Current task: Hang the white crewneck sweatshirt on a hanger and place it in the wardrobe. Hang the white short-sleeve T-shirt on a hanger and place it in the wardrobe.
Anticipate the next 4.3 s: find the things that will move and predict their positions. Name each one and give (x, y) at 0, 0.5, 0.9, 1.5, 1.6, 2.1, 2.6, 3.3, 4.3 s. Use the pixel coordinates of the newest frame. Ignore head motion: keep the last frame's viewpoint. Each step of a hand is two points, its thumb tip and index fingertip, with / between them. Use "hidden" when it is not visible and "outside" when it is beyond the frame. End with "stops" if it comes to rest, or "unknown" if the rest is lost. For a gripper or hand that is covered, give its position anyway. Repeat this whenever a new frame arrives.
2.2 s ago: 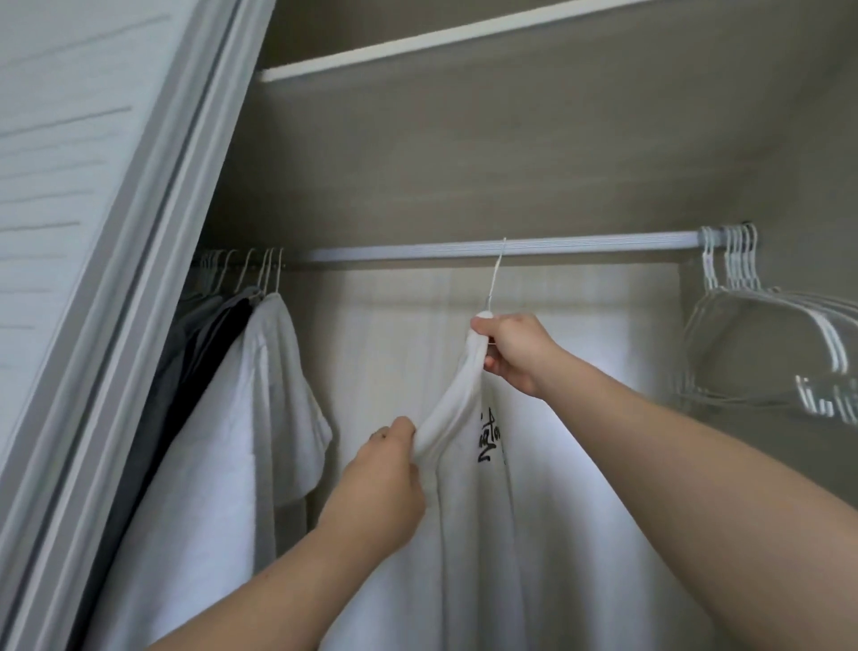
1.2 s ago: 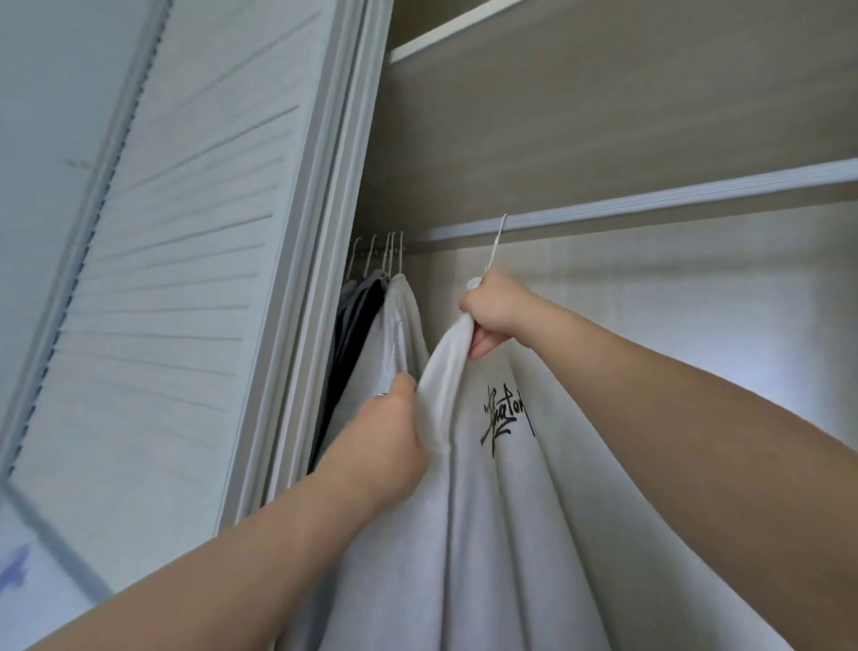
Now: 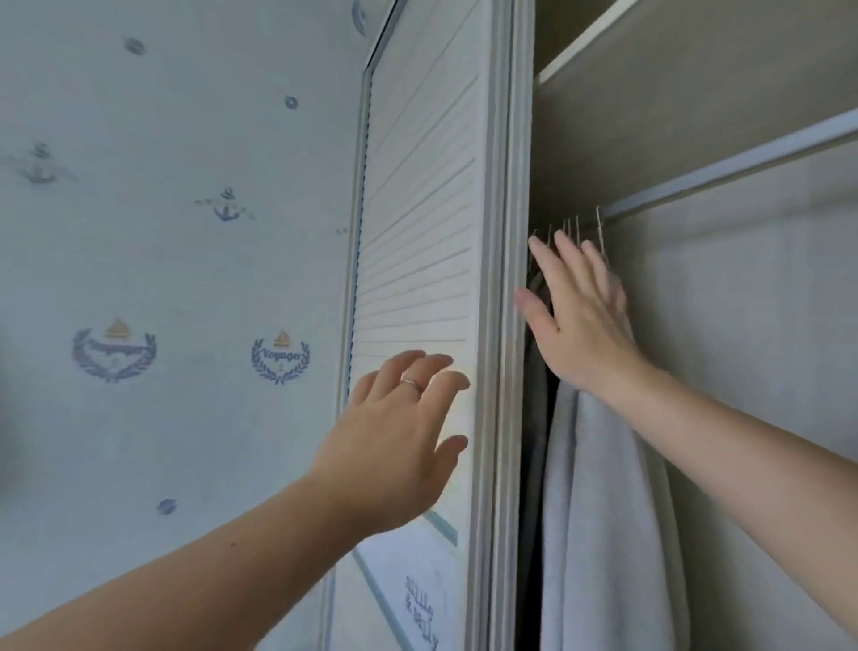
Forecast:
right hand: (526, 287)/(535, 238) outside unknown

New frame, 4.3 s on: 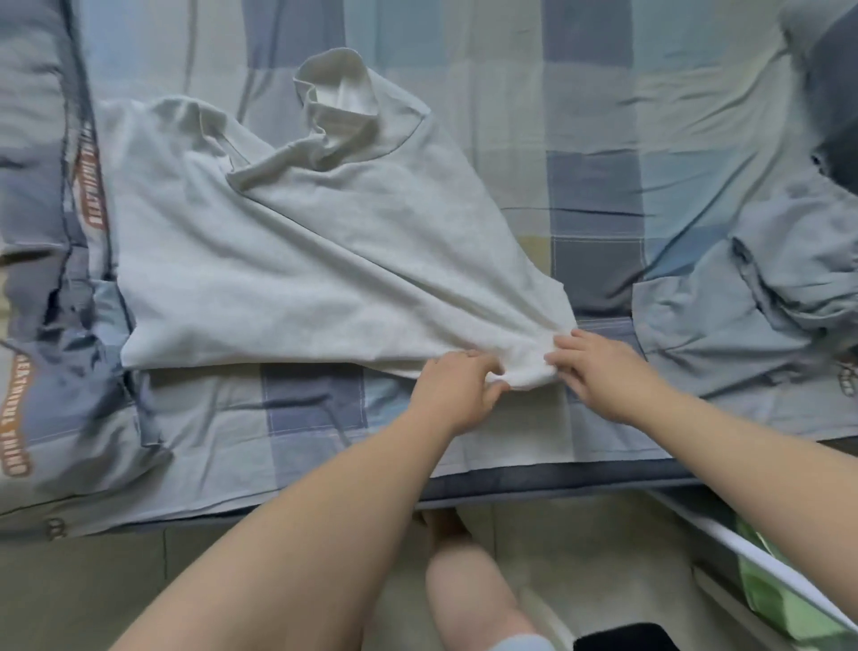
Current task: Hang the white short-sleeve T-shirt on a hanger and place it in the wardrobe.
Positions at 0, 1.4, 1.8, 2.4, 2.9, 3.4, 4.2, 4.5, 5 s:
white T-shirt with red lettering: (322, 248) (17, 248) hidden hidden hidden hidden hidden hidden hidden
left hand: (502, 380)/(496, 371) outside unknown
right hand: (560, 373)/(546, 360) outside unknown

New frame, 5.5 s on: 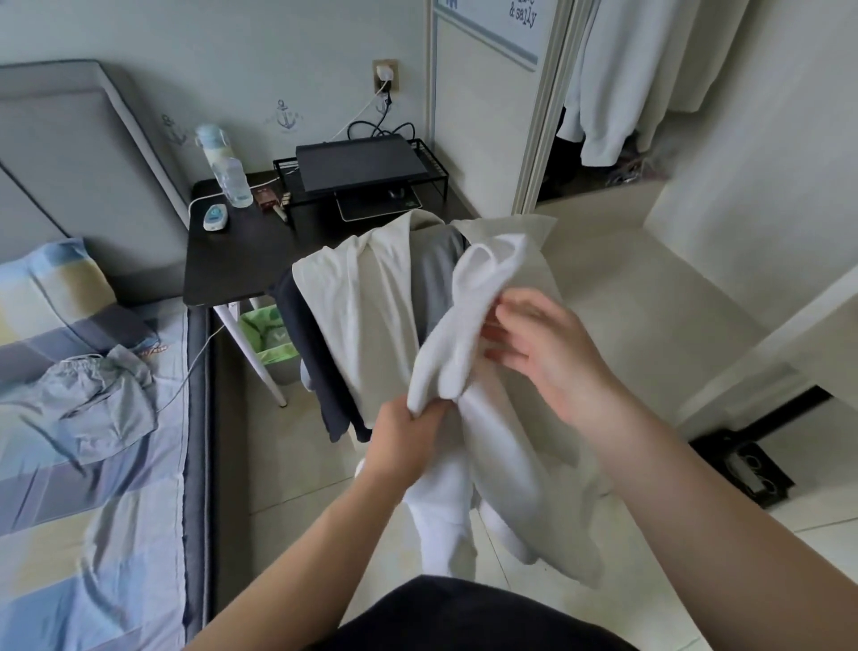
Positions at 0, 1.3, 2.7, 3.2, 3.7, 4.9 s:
white T-shirt with red lettering: (476, 423) (454, 414) (378, 477) (440, 444) (482, 464) (484, 453)
left hand: (446, 396)/(448, 417) (414, 389)/(424, 402) (319, 339)/(340, 337) (307, 383)/(311, 380) (497, 455)/(461, 404) (461, 428)/(447, 444)
right hand: (495, 307)/(489, 305) (513, 380)/(481, 371) (421, 512)/(441, 508) (495, 376)/(512, 397) (483, 306)/(491, 328) (489, 301)/(485, 326)

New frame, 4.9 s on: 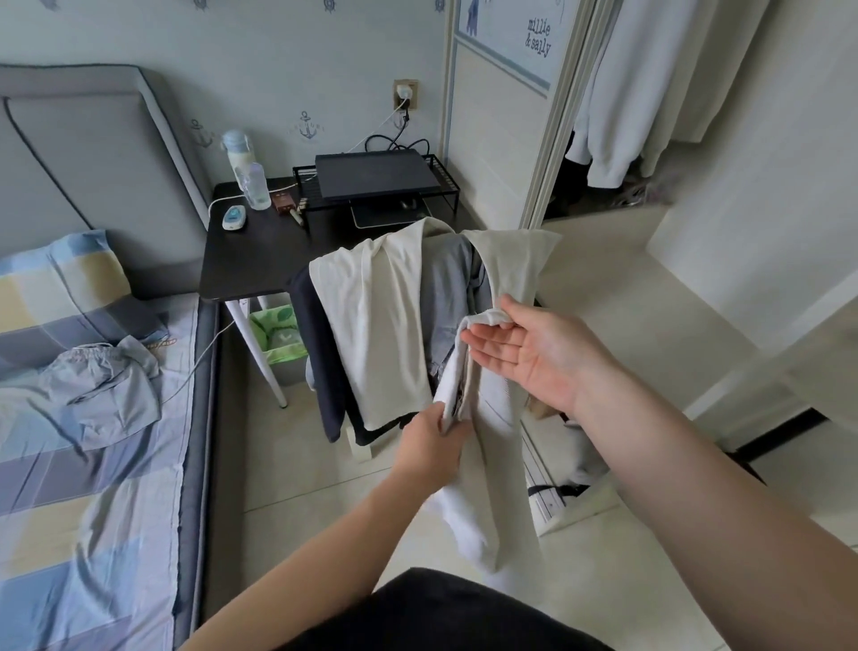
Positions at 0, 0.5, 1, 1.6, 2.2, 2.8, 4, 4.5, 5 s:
white T-shirt with red lettering: (485, 443) (480, 433) (429, 409) (557, 301) outside outside outside outside outside
left hand: (463, 422)/(449, 437) (430, 350)/(431, 374) (427, 314)/(440, 321) (514, 175)/(506, 187) outside outside outside outside outside
right hand: (497, 299)/(492, 321) (571, 362)/(570, 372) (535, 352)/(535, 349) (705, 180)/(695, 168) outside unknown

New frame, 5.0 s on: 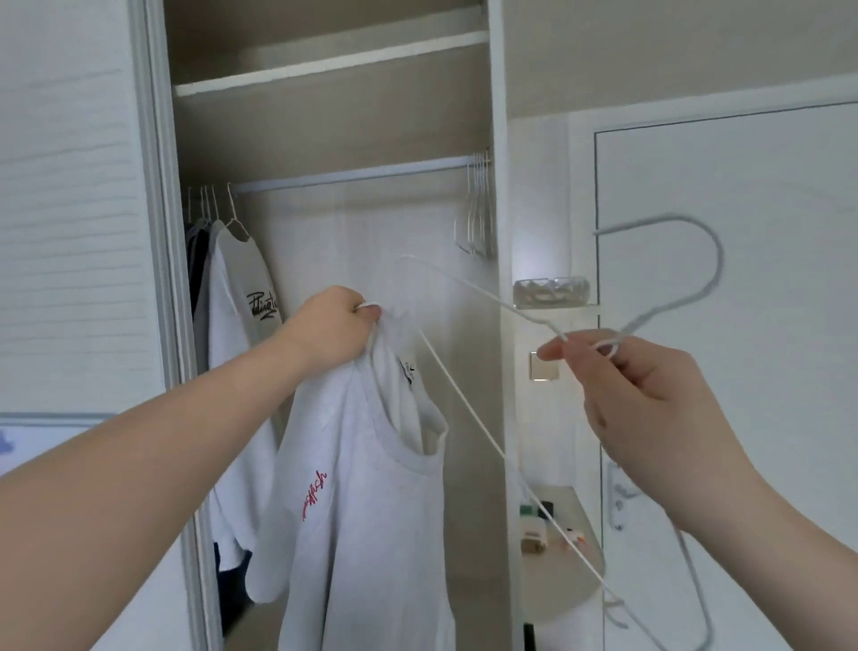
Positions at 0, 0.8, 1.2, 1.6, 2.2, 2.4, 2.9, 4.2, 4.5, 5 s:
white T-shirt with red lettering: (369, 503) outside hidden hidden hidden hidden outside hidden hidden hidden
white wire hanger: (563, 389) hidden hidden outside outside outside outside outside outside outside
left hand: (371, 305)/(352, 334) outside outside outside outside outside outside outside outside outside

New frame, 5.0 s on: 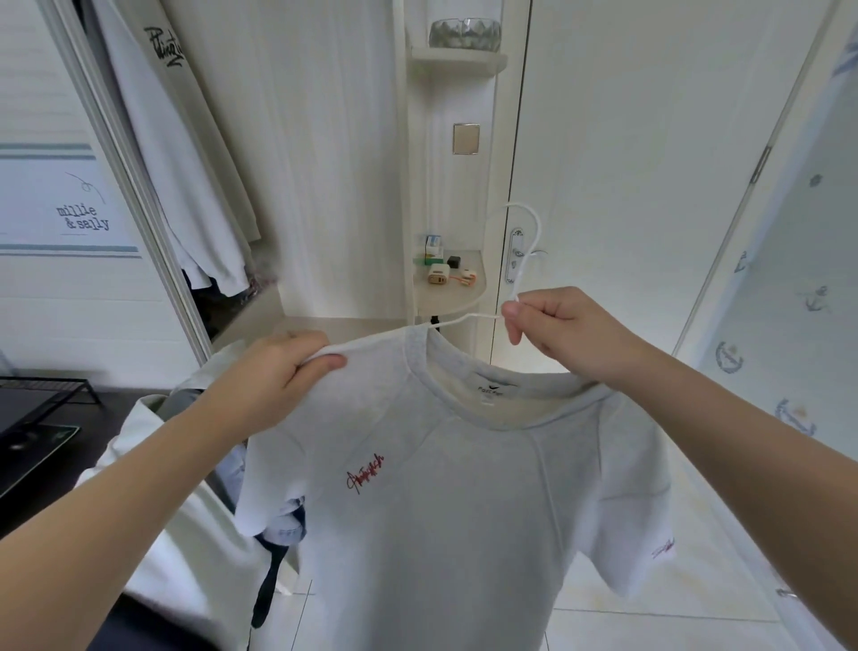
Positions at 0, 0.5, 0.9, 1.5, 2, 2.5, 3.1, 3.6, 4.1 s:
white T-shirt with red lettering: (449, 497) (426, 490) (438, 485) (437, 490) (428, 488) (408, 449) (403, 446) (406, 455) (401, 454)
white wire hanger: (507, 322) (494, 316) (477, 317) (470, 320) (467, 307) (415, 278) (392, 241) (384, 249) (385, 253)
left hand: (342, 354)/(316, 377) (308, 328)/(323, 322) (325, 336)/(333, 352) (332, 337)/(340, 359) (330, 329)/(335, 328) (292, 306)/(296, 309) (269, 282)/(280, 276) (259, 286)/(271, 277) (261, 287)/(269, 275)
right hand: (506, 303)/(520, 343) (492, 304)/(504, 343) (474, 301)/(486, 340) (470, 307)/(481, 343) (469, 287)/(478, 322) (507, 348)/(507, 339) (541, 283)/(521, 327) (542, 309)/(512, 326) (543, 331)/(506, 341)

